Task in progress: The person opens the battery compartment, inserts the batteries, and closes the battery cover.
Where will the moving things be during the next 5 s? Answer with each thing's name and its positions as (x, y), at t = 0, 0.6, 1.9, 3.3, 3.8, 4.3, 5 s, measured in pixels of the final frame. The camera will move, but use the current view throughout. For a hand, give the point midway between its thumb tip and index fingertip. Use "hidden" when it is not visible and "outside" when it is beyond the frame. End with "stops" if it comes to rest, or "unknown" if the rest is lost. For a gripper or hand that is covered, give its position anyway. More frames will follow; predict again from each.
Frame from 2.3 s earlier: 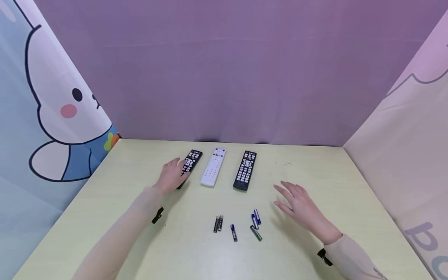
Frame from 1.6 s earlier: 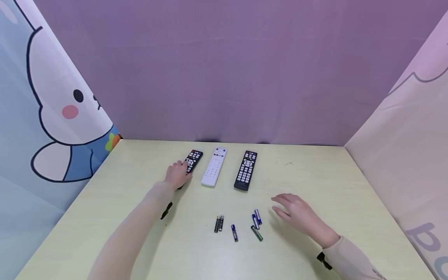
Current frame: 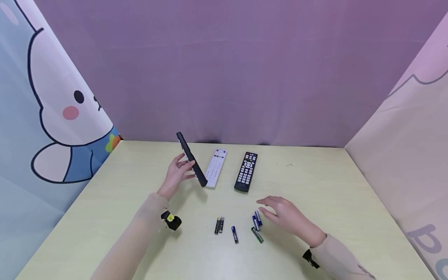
black remote control: (192, 159) (197, 166) (214, 181) (217, 186) (218, 193) (215, 192) (211, 191)
black battery cover: hidden hidden (239, 195) (234, 205) (236, 209) (239, 203) (245, 202)
left hand: (186, 157) (193, 166) (206, 171) (204, 163) (209, 168) (204, 166) (198, 166)
right hand: (258, 207) (252, 201) (242, 198) (227, 206) (227, 211) (234, 202) (245, 195)

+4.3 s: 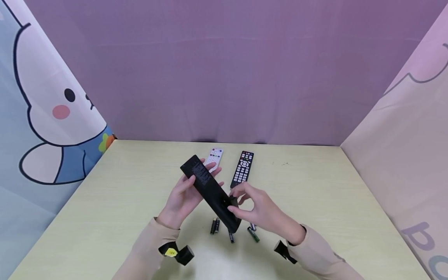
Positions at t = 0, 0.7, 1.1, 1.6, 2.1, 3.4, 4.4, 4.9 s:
black remote control: (211, 193) (207, 192) (201, 192) (195, 191) stops
black battery cover: (234, 204) (241, 202) (260, 197) (276, 200) (286, 204) (292, 204) stops
right hand: (230, 203) (241, 195) (258, 191) (270, 196) (279, 201) (287, 200) (254, 212) (251, 214)

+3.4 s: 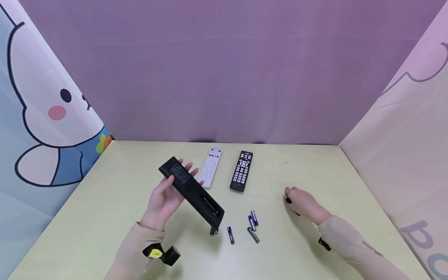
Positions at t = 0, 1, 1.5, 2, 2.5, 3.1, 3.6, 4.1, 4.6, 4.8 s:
black remote control: (192, 192) (193, 193) (192, 193) (193, 194) (194, 194) (196, 195) (200, 196) (202, 196) stops
blue battery: (255, 218) (255, 218) (254, 217) (257, 214) (257, 207) (252, 202) (246, 202) (237, 205) (232, 206) (231, 205)
left hand: (176, 167) (179, 168) (178, 169) (178, 170) (179, 170) (179, 171) (183, 171) (187, 170) stops
right hand: (287, 200) (254, 213) (251, 214) (252, 212) (252, 203) (248, 198) (242, 199) (234, 202) (230, 209) (230, 209)

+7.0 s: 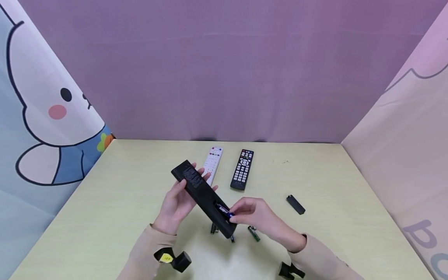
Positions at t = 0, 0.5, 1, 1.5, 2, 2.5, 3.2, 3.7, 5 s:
black remote control: (204, 199) (203, 198) (204, 199) (202, 197) (199, 197) (196, 196) (193, 197) hidden (196, 197)
blue battery: (225, 211) (223, 209) (223, 209) (222, 209) (219, 208) (217, 208) (214, 209) hidden (216, 208)
blue battery: (253, 223) (253, 223) (253, 223) (253, 223) (253, 223) (253, 223) (253, 224) (253, 223) (249, 208)
left hand: (190, 171) (187, 171) (188, 172) (186, 171) (183, 172) (180, 172) (177, 173) unknown
right hand: (229, 215) (226, 214) (226, 215) (231, 211) (246, 210) (250, 214) (249, 219) (248, 221) (247, 203)

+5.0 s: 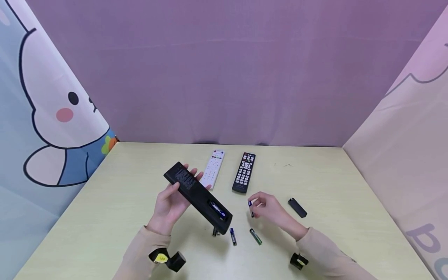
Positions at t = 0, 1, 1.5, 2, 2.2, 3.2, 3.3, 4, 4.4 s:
blue battery: (218, 209) (221, 210) (223, 211) (223, 209) (223, 209) (226, 212) stops
blue battery: (251, 208) (242, 202) (233, 202) (227, 205) (226, 206) (222, 211) stops
right hand: (249, 205) (240, 197) (232, 197) (226, 200) (224, 201) (218, 215) (217, 219) (219, 222) (218, 223)

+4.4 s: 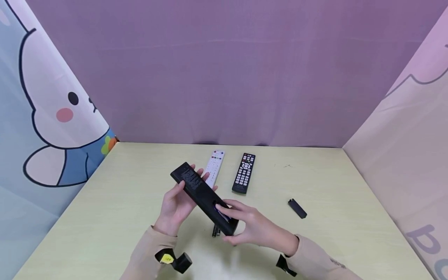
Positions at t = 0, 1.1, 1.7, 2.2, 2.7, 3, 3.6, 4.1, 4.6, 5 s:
black battery cover: (298, 208) (298, 208) (298, 208) (298, 208) (298, 208) (295, 207) (294, 206) (279, 199) (264, 199) (255, 200)
right hand: (218, 224) (247, 205) (272, 200) (286, 199) (291, 204) (291, 204) (288, 204) (275, 194) (261, 195) (253, 196)

